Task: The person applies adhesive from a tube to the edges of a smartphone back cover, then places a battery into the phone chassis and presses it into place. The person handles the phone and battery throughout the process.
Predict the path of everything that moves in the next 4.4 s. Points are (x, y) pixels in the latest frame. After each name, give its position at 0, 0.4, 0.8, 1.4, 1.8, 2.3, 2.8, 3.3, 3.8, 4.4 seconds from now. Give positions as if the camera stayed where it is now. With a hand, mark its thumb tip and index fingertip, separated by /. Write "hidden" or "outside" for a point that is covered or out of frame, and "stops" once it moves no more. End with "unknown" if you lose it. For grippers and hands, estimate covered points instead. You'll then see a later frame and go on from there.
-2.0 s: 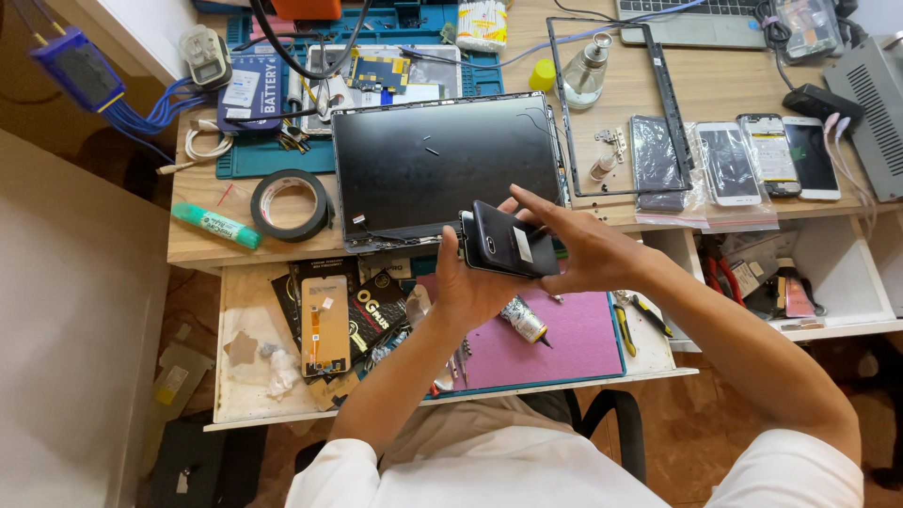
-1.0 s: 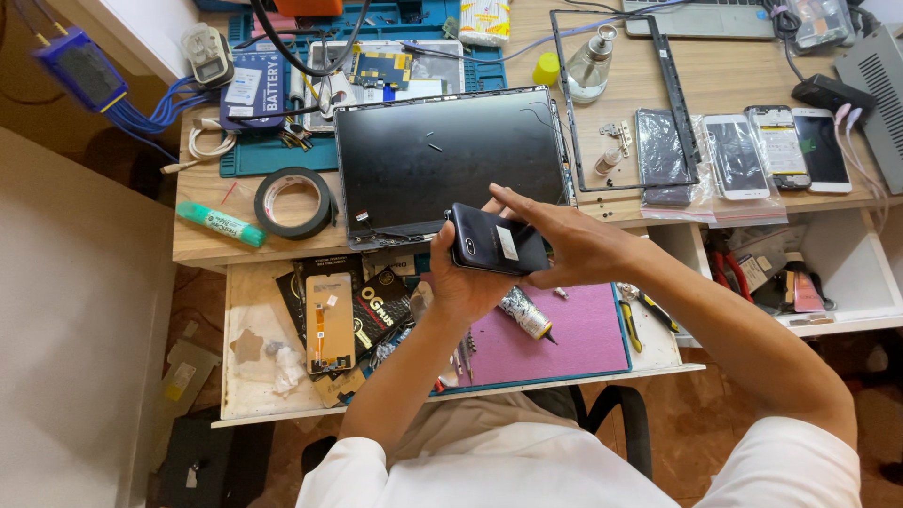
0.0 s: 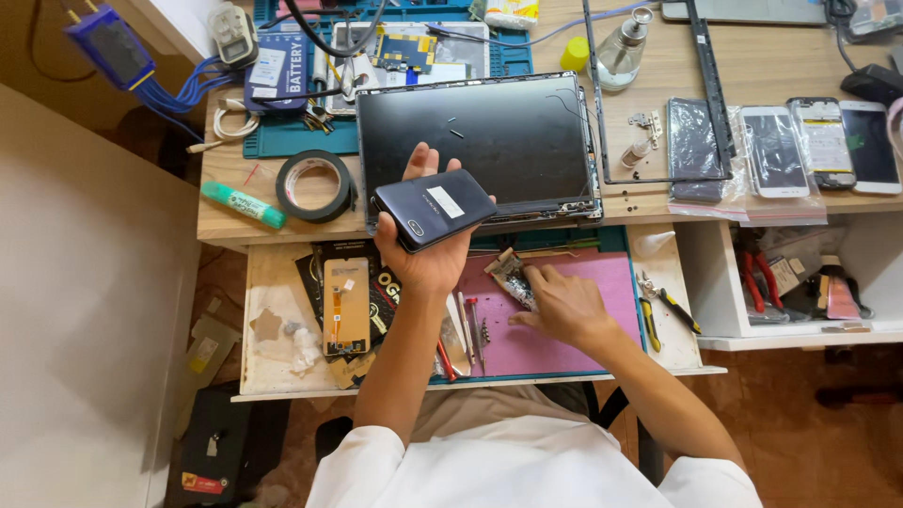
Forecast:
dark blue smartphone with white sticker: (435, 206) (441, 209) (456, 215) (448, 217) stops
yellow T-7000 adhesive tube: (514, 279) (591, 282) (573, 255) (547, 256) (542, 253) (542, 255) (542, 255) (540, 252) stops
left hand: (381, 214)/(417, 150) (395, 218)/(424, 157) (415, 233)/(429, 164) (406, 247)/(418, 169) stops
right hand: (519, 321)/(527, 274) (584, 318)/(585, 246) (608, 270)/(580, 220) (597, 250)/(550, 225) (593, 249)/(554, 225) (586, 251)/(557, 225) (588, 249)/(556, 225) (588, 245)/(552, 222) (588, 242)/(562, 220) (590, 241)/(577, 218)

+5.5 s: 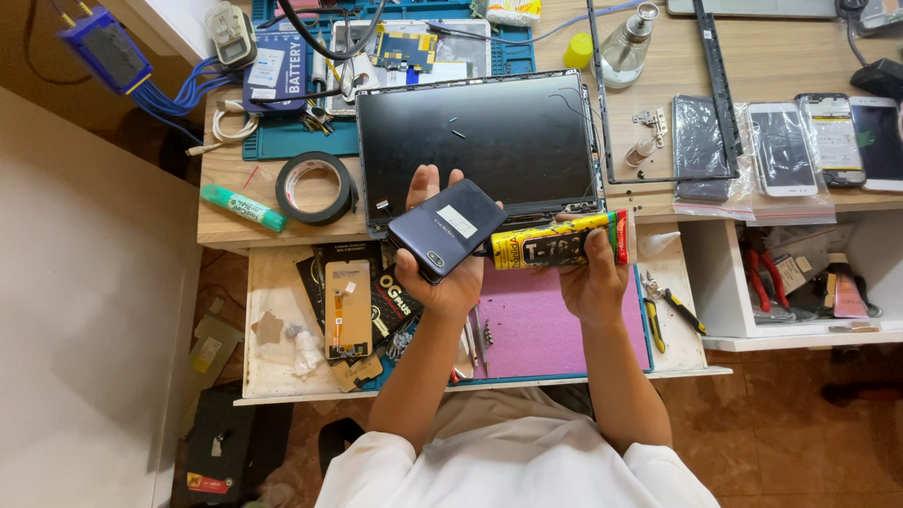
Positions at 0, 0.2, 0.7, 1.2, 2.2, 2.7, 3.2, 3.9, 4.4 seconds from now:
dark blue smartphone with white sticker: (447, 226) (446, 227) (446, 228) (445, 229) (442, 231) (439, 234) (438, 234) (422, 231) (438, 232)
yellow T-7000 adhesive tube: (556, 244) (556, 244) (559, 241) (564, 239) (575, 236) (580, 235) (584, 234) (609, 240) (529, 309)
left hand: (397, 255)/(415, 175) (394, 256)/(414, 174) (391, 254)/(411, 176) (389, 255)/(413, 174) (374, 254)/(414, 170) (364, 256)/(412, 173) (362, 258)/(413, 173) (346, 246)/(402, 169) (360, 234)/(426, 164)
right hand: (599, 234)/(586, 215) (599, 235)/(586, 214) (601, 231)/(587, 211) (607, 230)/(585, 212) (615, 227)/(595, 210) (621, 225)/(592, 211) (624, 224)/(604, 208) (650, 225)/(626, 211) (505, 309)/(525, 297)

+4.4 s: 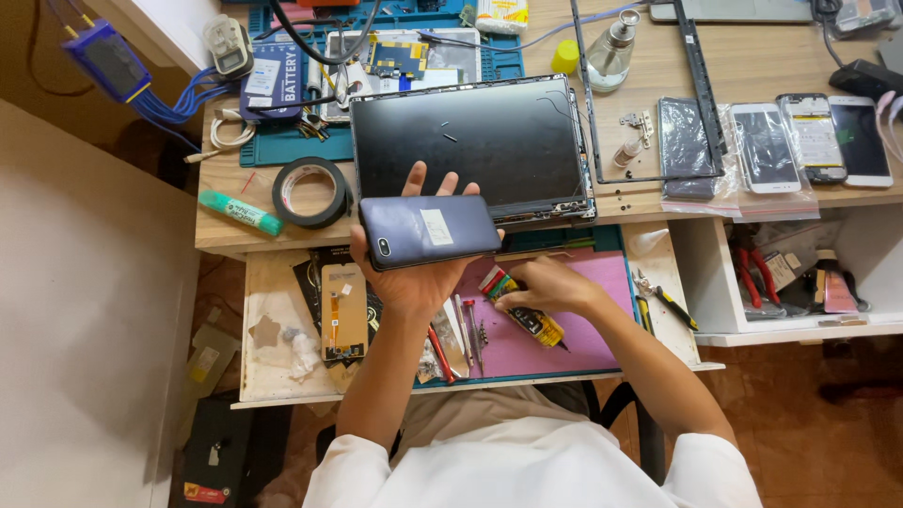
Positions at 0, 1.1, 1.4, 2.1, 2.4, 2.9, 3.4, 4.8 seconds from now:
dark blue smartphone with white sticker: (429, 230) (481, 242) (492, 228) (483, 232) (456, 220) (408, 194) (397, 203) (402, 219)
yellow T-7000 adhesive tube: (522, 308) (525, 304) (525, 304) (525, 304) (525, 304) (504, 292) (589, 284) (548, 256)
left hand: (352, 232)/(416, 165) (414, 230)/(484, 185) (424, 283)/(475, 181) (508, 272)/(484, 193) (461, 244)/(454, 179) (373, 194)/(408, 154) (369, 208)/(391, 165) (374, 224)/(388, 191)
right hand: (499, 308)/(518, 296) (499, 281)/(490, 182) (500, 280)/(516, 162) (500, 286)/(506, 168) (538, 255)/(553, 167) (515, 326)/(520, 277) (590, 313)/(577, 241) (583, 264)/(565, 231)

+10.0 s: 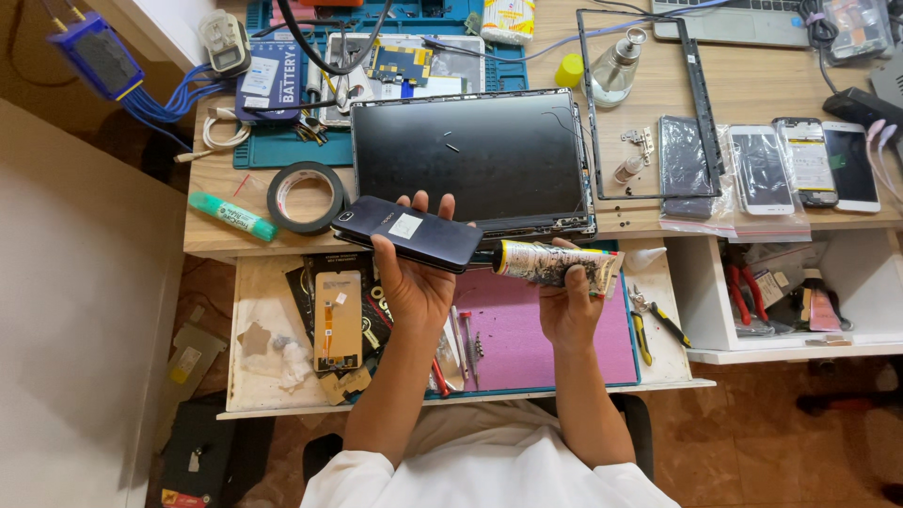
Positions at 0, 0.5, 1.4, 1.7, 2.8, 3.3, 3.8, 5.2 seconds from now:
dark blue smartphone with white sticker: (406, 233) (407, 233) (408, 232) (407, 232) (408, 233) (413, 233) (411, 237) (455, 308)
yellow T-7000 adhesive tube: (556, 267) (557, 264) (557, 263) (558, 262) (558, 260) (576, 254) (581, 261) (521, 306)
right hand: (576, 269)/(567, 242) (579, 269)/(568, 242) (581, 267)/(565, 238) (582, 267)/(564, 236) (582, 265)/(569, 235) (613, 261)/(588, 231) (616, 256)/(591, 250) (584, 273)/(585, 275)

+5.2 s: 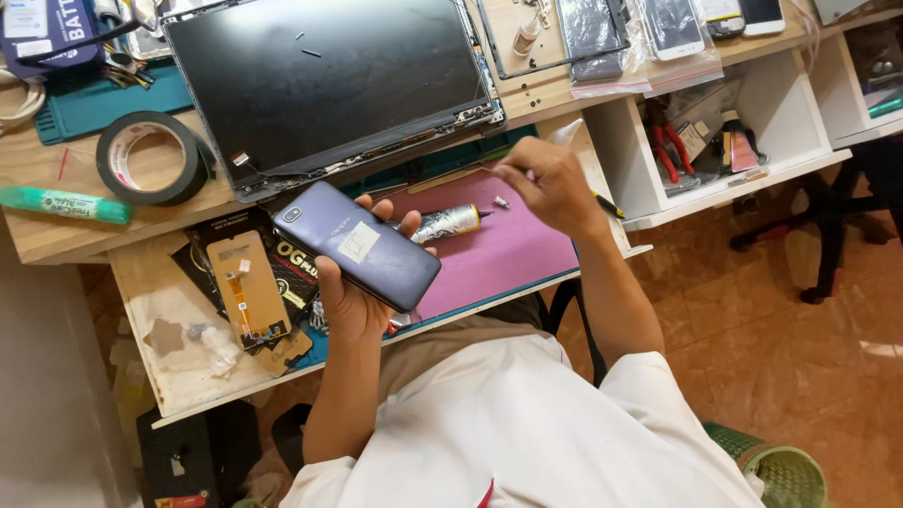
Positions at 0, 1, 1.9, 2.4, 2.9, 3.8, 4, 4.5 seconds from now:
dark blue smartphone with white sticker: (356, 246) (416, 237) stops
left hand: (317, 266)/(364, 197) (402, 241)/(417, 208) stops
right hand: (495, 170)/(496, 173) (509, 217)/(507, 212) (511, 216)/(509, 211) (512, 218)/(509, 213) (510, 218)/(508, 215) (512, 219)/(509, 214) (512, 219)/(507, 215) (496, 214)/(492, 209)

